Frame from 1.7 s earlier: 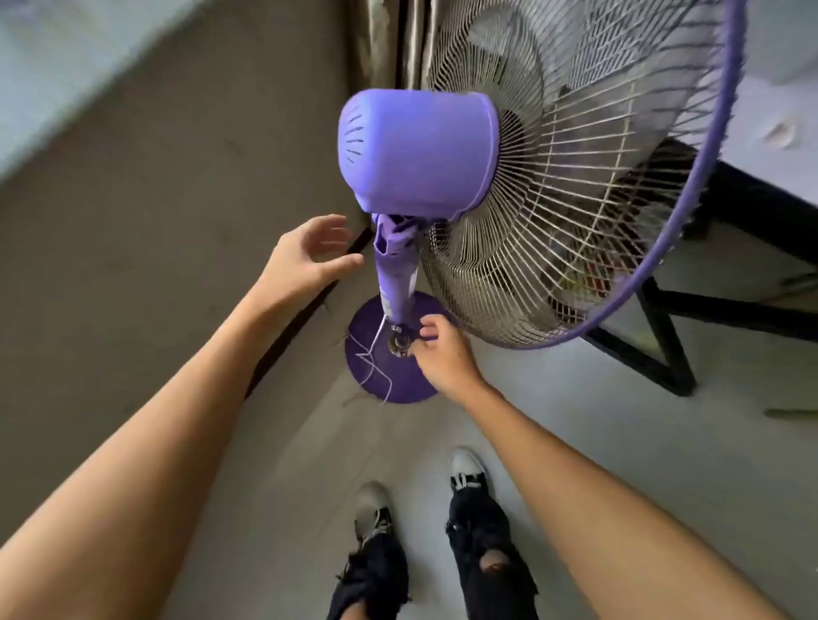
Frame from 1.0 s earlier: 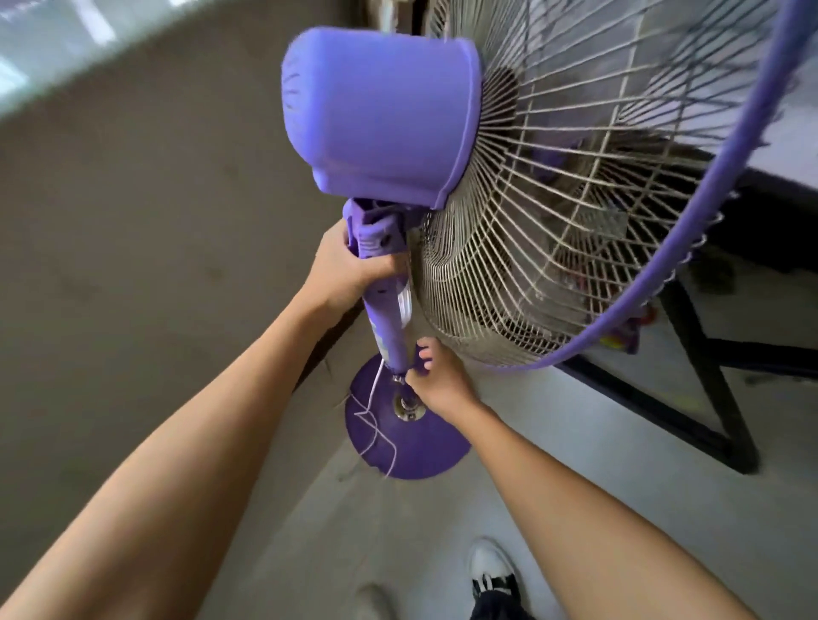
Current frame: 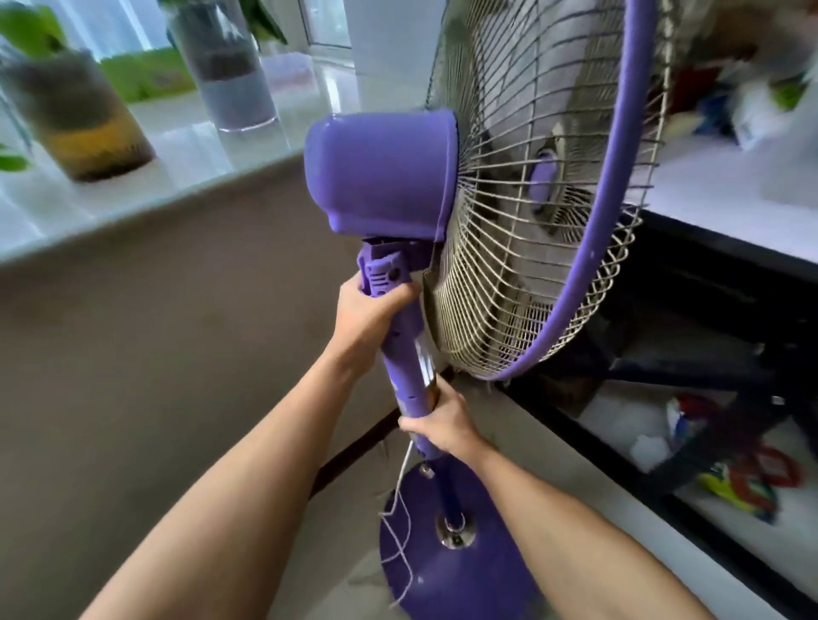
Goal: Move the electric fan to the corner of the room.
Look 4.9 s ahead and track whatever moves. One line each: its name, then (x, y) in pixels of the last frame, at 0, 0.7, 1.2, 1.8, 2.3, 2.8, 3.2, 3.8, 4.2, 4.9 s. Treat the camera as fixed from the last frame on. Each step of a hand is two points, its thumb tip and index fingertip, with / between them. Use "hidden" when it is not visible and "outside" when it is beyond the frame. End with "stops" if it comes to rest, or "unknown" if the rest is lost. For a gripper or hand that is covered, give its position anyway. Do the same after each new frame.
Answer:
right hand: (402, 428)/(416, 405) (236, 298)/(289, 245) unknown

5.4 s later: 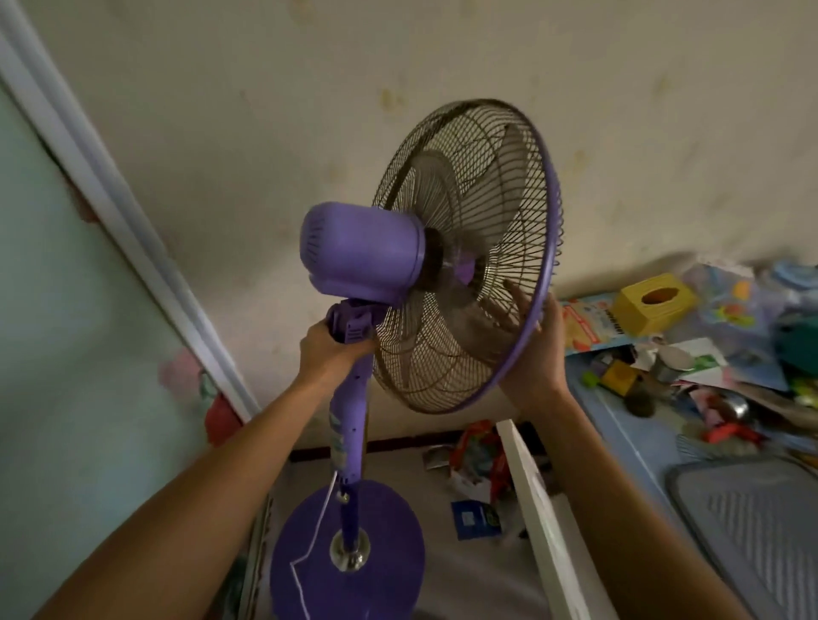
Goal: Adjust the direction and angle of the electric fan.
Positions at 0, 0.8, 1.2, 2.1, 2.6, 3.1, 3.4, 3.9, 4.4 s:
purple pedestal fan: (409, 294) (427, 333) (448, 355) (438, 377) (438, 382) (436, 387) (438, 389) (431, 383) (423, 385)
left hand: (377, 342)/(357, 333) (405, 376)/(394, 363) (421, 401)/(412, 383) (414, 410)/(406, 402) (387, 364)/(385, 379) (385, 371)/(383, 353) (386, 369)/(396, 357) (371, 365)/(383, 356) (386, 348)/(390, 352)
right hand: (535, 292)/(498, 283) (452, 336)/(514, 295) (459, 375)/(518, 338) (450, 403)/(505, 371) (456, 399)/(505, 381) (458, 351)/(504, 320) (465, 355)/(515, 325) (461, 351)/(505, 318) (440, 348)/(461, 324)

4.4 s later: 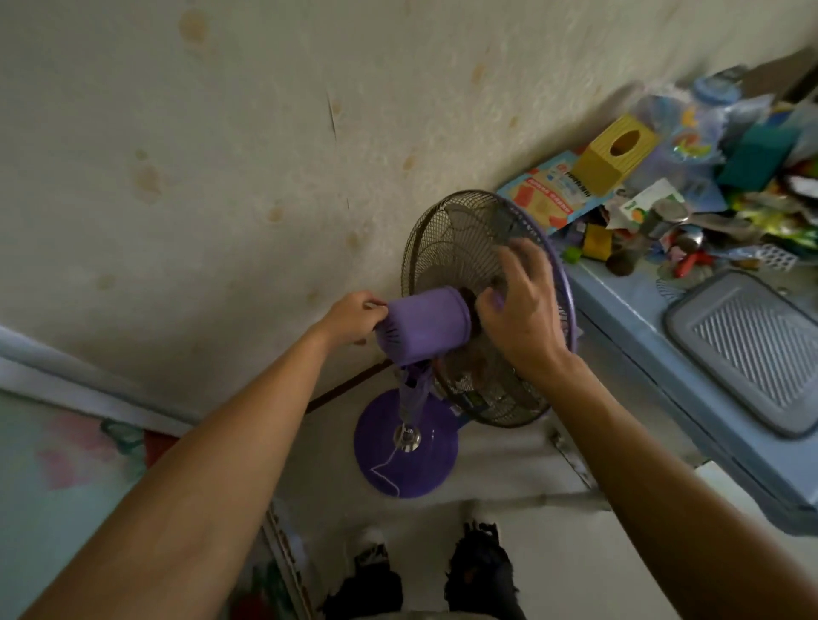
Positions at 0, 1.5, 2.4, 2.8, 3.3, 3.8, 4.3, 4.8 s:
purple pedestal fan: (447, 335) (451, 318) (445, 312) (451, 318) (444, 318) (450, 310) (452, 316) (458, 318)
left hand: (384, 307)/(385, 308) (421, 298)/(420, 321) (417, 293)/(417, 322) (429, 299)/(427, 320) (424, 299)/(422, 324) (428, 295)/(428, 319) (431, 298)/(429, 317) (430, 291)/(425, 310)
right hand: (487, 292)/(500, 250) (435, 294)/(422, 324) (427, 289)/(424, 320) (436, 297)/(426, 328) (432, 297)/(418, 320) (446, 289)/(426, 315) (445, 296)/(430, 325) (442, 294)/(432, 323)

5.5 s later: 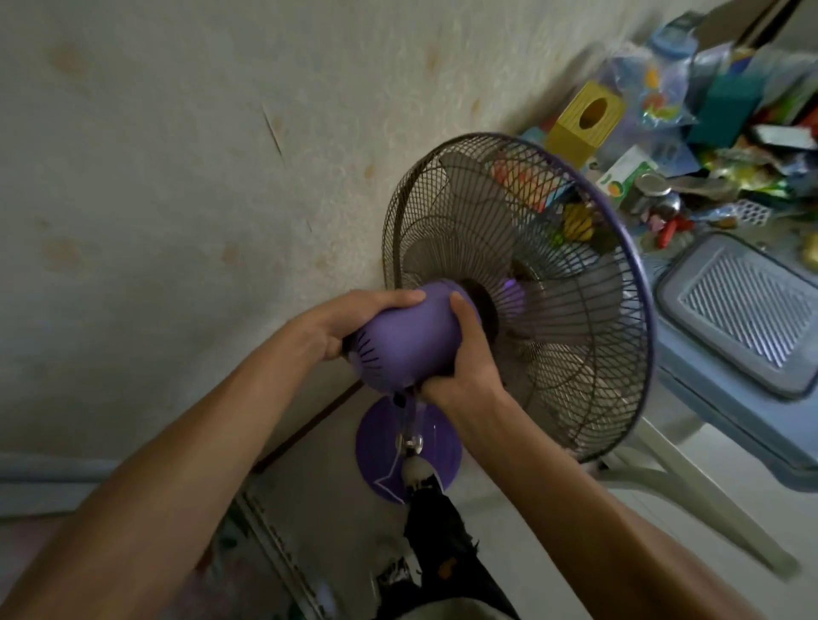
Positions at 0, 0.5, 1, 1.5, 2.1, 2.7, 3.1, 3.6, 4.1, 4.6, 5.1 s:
purple pedestal fan: (460, 326) (473, 291) (475, 294) (481, 294) (496, 312) (505, 317) (520, 332) (584, 349) (587, 372) (547, 385) (546, 382)
left hand: (423, 292)/(421, 313) (432, 250)/(427, 280) (441, 256)/(429, 284) (445, 255)/(431, 284) (445, 248)/(442, 259) (449, 255)/(449, 259) (434, 251)/(433, 259) (445, 315)/(399, 266) (441, 327)/(405, 271) (439, 381)/(401, 329) (446, 333)/(385, 318)
right hand: (441, 288)/(420, 320) (455, 251)/(424, 263) (458, 249)/(446, 290) (463, 250)/(443, 293) (488, 270)/(473, 298) (487, 284)/(473, 306) (517, 333)/(505, 316) (722, 334)/(802, 173) (675, 411)/(812, 270) (621, 410)/(699, 287) (625, 393)/(690, 288)

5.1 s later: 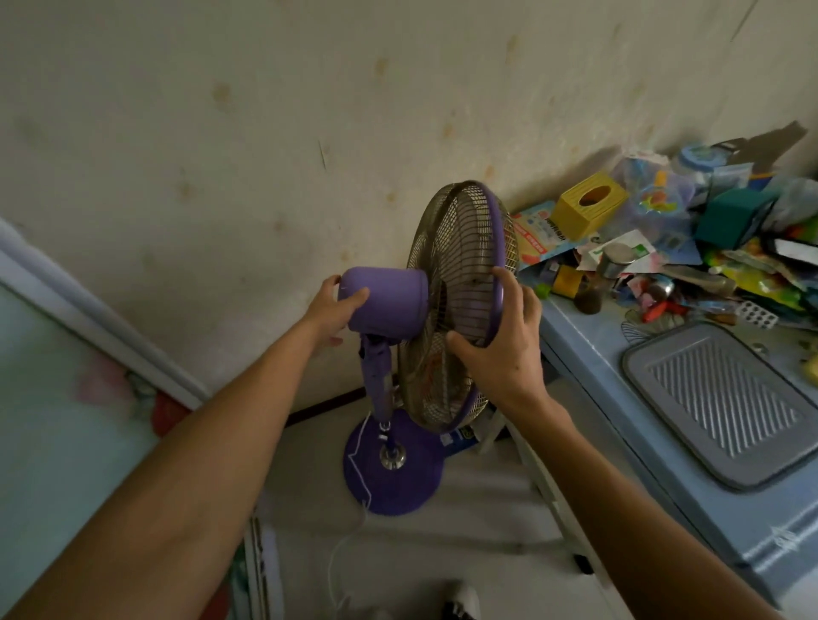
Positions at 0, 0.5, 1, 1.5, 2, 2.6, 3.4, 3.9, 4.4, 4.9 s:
purple pedestal fan: (418, 330) (416, 314) (406, 311) (407, 300) (408, 296) (407, 297) (401, 286) (407, 286) (395, 266) (410, 276)
left hand: (367, 285)/(340, 275) (375, 268)/(365, 273) (362, 260)/(369, 275) (371, 249)/(376, 264) (373, 255)/(376, 259) (380, 244)/(382, 274) (384, 256)/(385, 284) (390, 250)/(389, 277) (374, 238)/(378, 264) (393, 232)/(392, 257)
right hand: (447, 331)/(493, 265) (452, 330)/(506, 268) (382, 292)/(380, 314) (402, 267)/(402, 309) (396, 265)/(394, 300) (382, 267)/(392, 300) (387, 264)/(383, 289) (389, 264)/(391, 288) (377, 246)/(377, 276) (379, 250)/(388, 272)

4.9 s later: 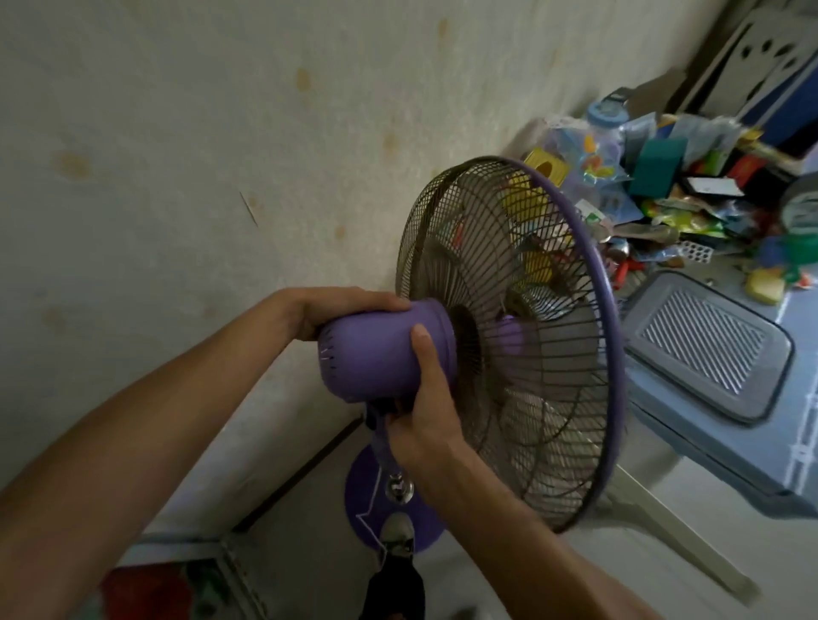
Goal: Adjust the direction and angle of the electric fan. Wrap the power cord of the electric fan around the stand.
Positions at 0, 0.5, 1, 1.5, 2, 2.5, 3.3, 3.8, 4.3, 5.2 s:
purple pedestal fan: (450, 355) (420, 329) (440, 348) (452, 348) (449, 347) (444, 355) (452, 358) stops
left hand: (410, 305)/(407, 330) (389, 310)/(394, 336) (395, 308)/(394, 336) (399, 300)/(404, 319) (378, 305)/(385, 309) (398, 366)/(354, 308) (392, 368)/(350, 305) (331, 431)/(313, 385) outside/(315, 591) (370, 529)/(367, 513)
right hand: (405, 337)/(405, 349) (403, 317)/(390, 342) (399, 333)/(410, 353) (429, 333)/(420, 355) (433, 360)/(419, 366) (606, 420)/(676, 323) (567, 424)/(655, 334) (455, 497)/(444, 462) (434, 547)/(422, 513) (390, 553)/(395, 541)

